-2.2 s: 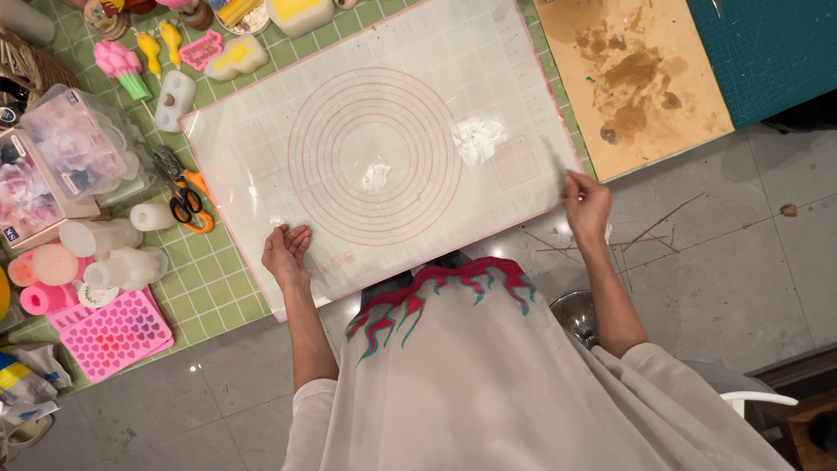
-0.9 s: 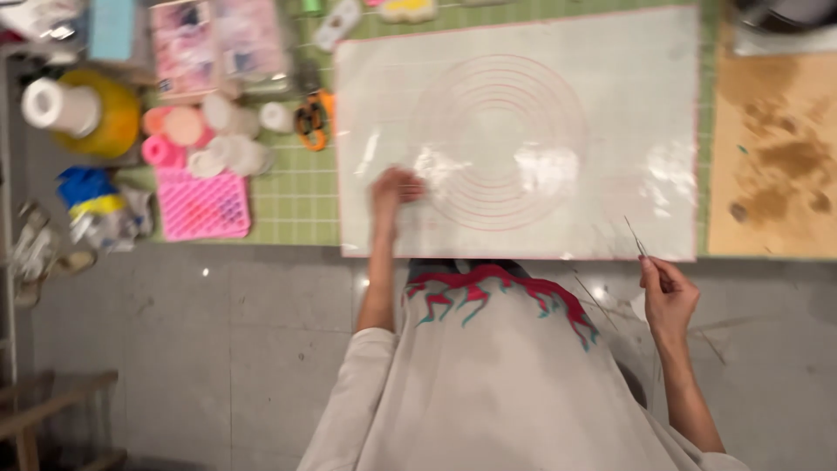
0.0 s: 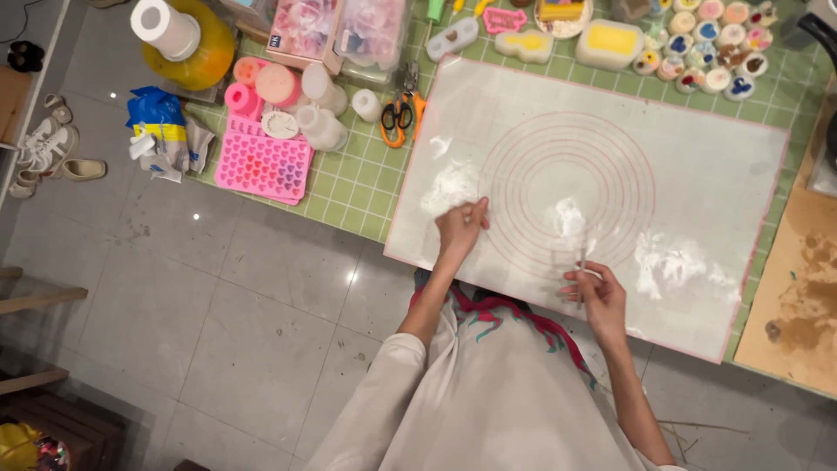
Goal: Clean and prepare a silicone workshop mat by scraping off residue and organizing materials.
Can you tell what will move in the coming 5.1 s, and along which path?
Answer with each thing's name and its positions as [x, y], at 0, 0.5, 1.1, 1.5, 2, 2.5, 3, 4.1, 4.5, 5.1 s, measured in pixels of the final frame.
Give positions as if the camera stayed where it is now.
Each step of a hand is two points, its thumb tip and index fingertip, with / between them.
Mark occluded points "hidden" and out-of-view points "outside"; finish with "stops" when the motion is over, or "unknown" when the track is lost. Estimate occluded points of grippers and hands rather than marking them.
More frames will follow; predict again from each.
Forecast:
thin metal scraping tool: [581, 268] [443, 203] [534, 134] [532, 129] [529, 130] [519, 133] [522, 131] [527, 122] [525, 115] [501, 87]
left hand: [487, 206]/[485, 207] [443, 165]/[448, 169] [340, 154]/[350, 155] [331, 141]/[341, 144] stops
right hand: [582, 274]/[579, 264] [440, 208]/[438, 202] [533, 154]/[538, 151] [534, 147]/[539, 146] [528, 152]/[533, 152] [522, 153]/[529, 151] [526, 150]/[533, 149] [530, 142]/[536, 142] [527, 137]/[534, 137] [502, 105]/[509, 103]

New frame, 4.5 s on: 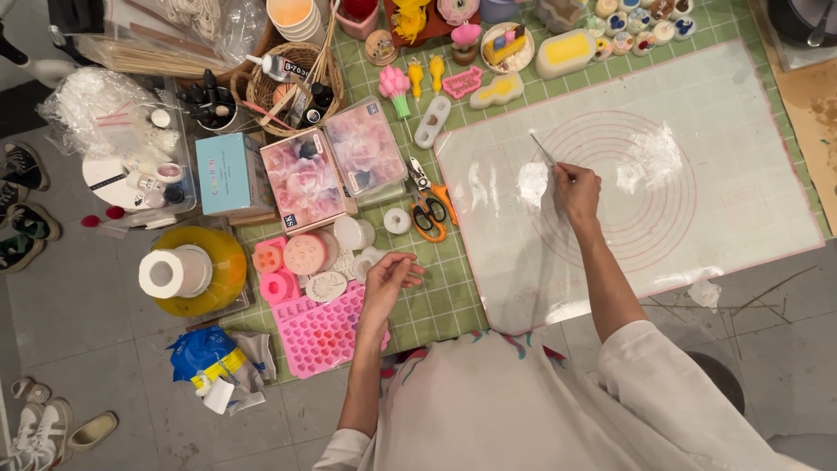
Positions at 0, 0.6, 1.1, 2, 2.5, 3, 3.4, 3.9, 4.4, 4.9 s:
thin metal scraping tool: [544, 149] [512, 136] [518, 132] [522, 134] [542, 171] [546, 194] [548, 206] [332, 113] [300, 74] hidden
white paper towel roll: [174, 272] [174, 272] [174, 272] [174, 272] [174, 272] [174, 272] [174, 272] [174, 272] [174, 272] [189, 249]
left hand: [406, 259]/[415, 258] [407, 258]/[416, 257] [404, 258]/[413, 257] [405, 259]/[414, 257] [403, 261]/[412, 260] [403, 261]/[412, 259] [395, 261]/[404, 258] [360, 296]/[371, 290] [255, 330]/[258, 322] [210, 248]/[160, 237]
right hand: [558, 167]/[561, 163] [522, 151]/[525, 145] [527, 152]/[526, 150] [531, 150]/[533, 146] [553, 190]/[555, 187] [558, 210]/[552, 220] [559, 215]/[553, 226] [341, 111]/[344, 102] [306, 75]/[307, 63] [248, 222]/[262, 206]

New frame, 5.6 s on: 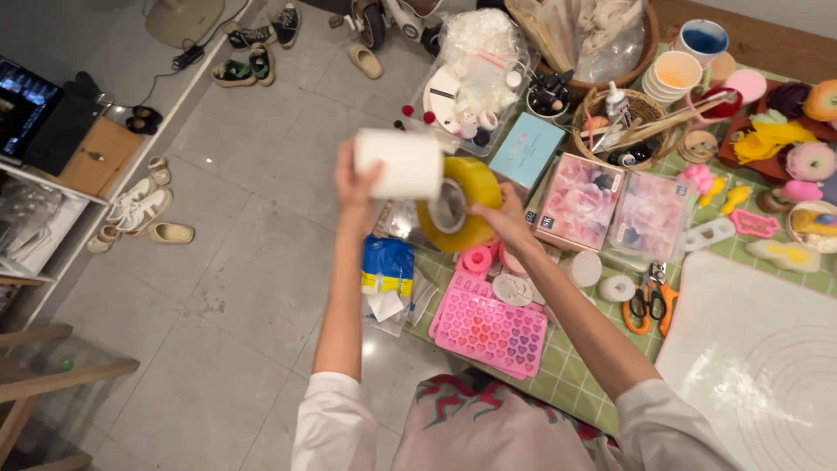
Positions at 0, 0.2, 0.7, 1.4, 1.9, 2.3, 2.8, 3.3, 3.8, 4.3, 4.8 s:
white paper towel roll: [396, 164] [408, 156] [472, 177] [467, 157] stops
large yellow packing tape roll: [458, 204] [506, 239] [627, 309] [641, 347] [753, 422] outside outside outside outside outside outside
left hand: [393, 168]/[369, 138] [422, 168]/[395, 128] [475, 205]/[485, 156] [614, 269]/[618, 270] [699, 329]/[711, 346] [763, 408]/[748, 400] [786, 414]/[762, 410] [779, 438]/[767, 421] outside/[730, 437] outside/[714, 440] outside/[739, 451]
right hand: [471, 205]/[484, 192] [534, 240]/[541, 224] [627, 339]/[668, 320] [632, 382]/[677, 358] outside/[799, 439] outside/[763, 461] outside outside outside outside outside

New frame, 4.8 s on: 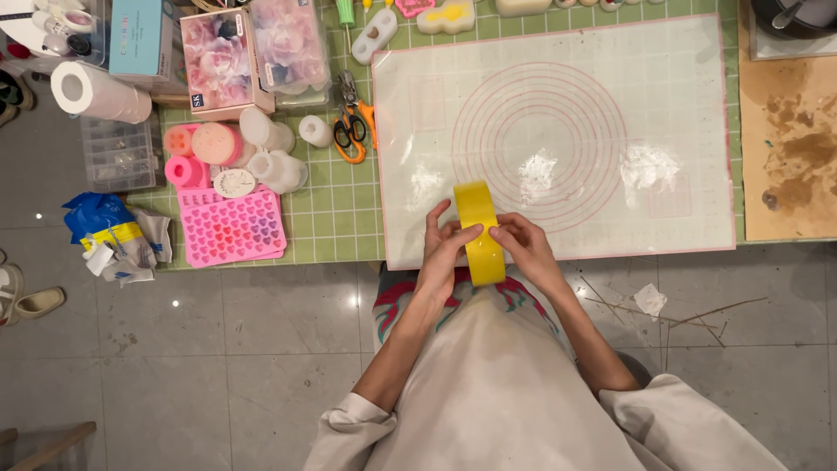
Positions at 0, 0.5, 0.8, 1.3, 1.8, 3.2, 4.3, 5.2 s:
large yellow packing tape roll: [480, 233] [470, 213] [469, 224] [470, 222] [469, 220] [466, 238] [460, 225] [492, 205]
left hand: [477, 228]/[450, 202] [467, 221]/[446, 193] [428, 203]/[425, 193] [414, 200]/[427, 195] [429, 204]/[422, 209] [469, 198]/[467, 192] [439, 202]/[446, 199] [482, 235]/[456, 197]
right hand: [495, 230]/[490, 224] [476, 259]/[479, 226] [474, 276]/[478, 243] [475, 276]/[479, 244] [476, 267]/[480, 234] [469, 268]/[464, 252] [473, 279]/[471, 238] [493, 245]/[485, 210]

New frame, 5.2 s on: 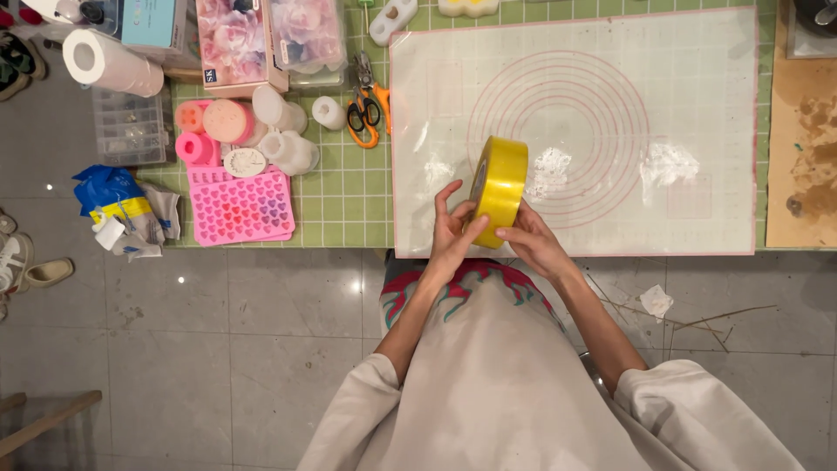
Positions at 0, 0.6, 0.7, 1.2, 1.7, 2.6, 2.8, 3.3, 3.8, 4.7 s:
large yellow packing tape roll: [498, 191] [490, 205] [487, 211] [492, 210] [486, 213] [488, 233] [495, 229] [493, 191] [496, 192] [492, 210]
left hand: [487, 221]/[462, 181] [484, 195]/[468, 191] [486, 192]/[469, 189] [487, 227]/[468, 187] [498, 176]/[472, 165] [489, 252]/[459, 195] [496, 267]/[465, 202] [490, 238]/[456, 179] [482, 213]/[462, 179] [483, 206]/[470, 173]
right hand: [498, 231]/[491, 195] [482, 268]/[485, 213] [480, 271]/[482, 217] [480, 271]/[482, 224] [477, 274]/[479, 231] [519, 205]/[492, 206] [522, 203]/[498, 207] [498, 231]/[492, 193] [492, 246]/[489, 193] [517, 218]/[527, 188]

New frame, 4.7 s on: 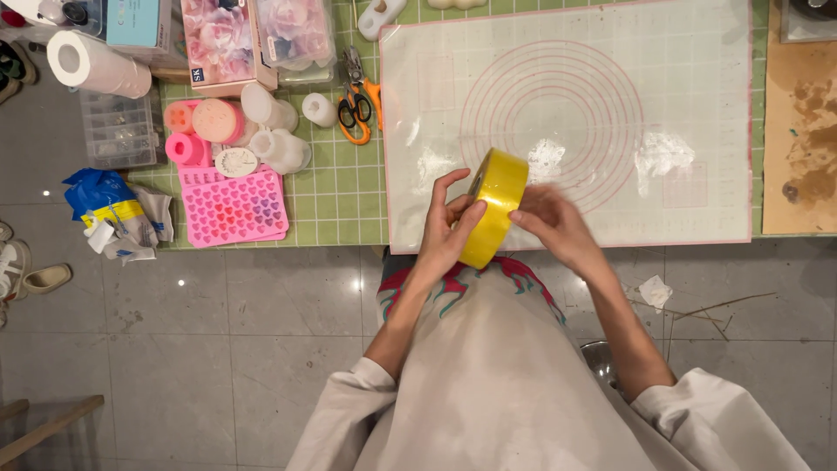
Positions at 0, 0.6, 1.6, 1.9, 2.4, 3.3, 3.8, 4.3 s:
large yellow packing tape roll: [492, 208] [482, 203] [462, 188] [449, 191] stops
left hand: [482, 204]/[469, 171] [515, 198]/[520, 168] [450, 193]/[442, 186] [425, 189]/[416, 189] [418, 190]/[411, 188] [423, 192]/[412, 166] [423, 183]/[420, 180] [410, 193]/[412, 186]
right hand: [516, 216]/[526, 185] [498, 220]/[501, 202] [477, 178]/[464, 182] [455, 191]/[455, 191] [454, 189]/[455, 189] stops

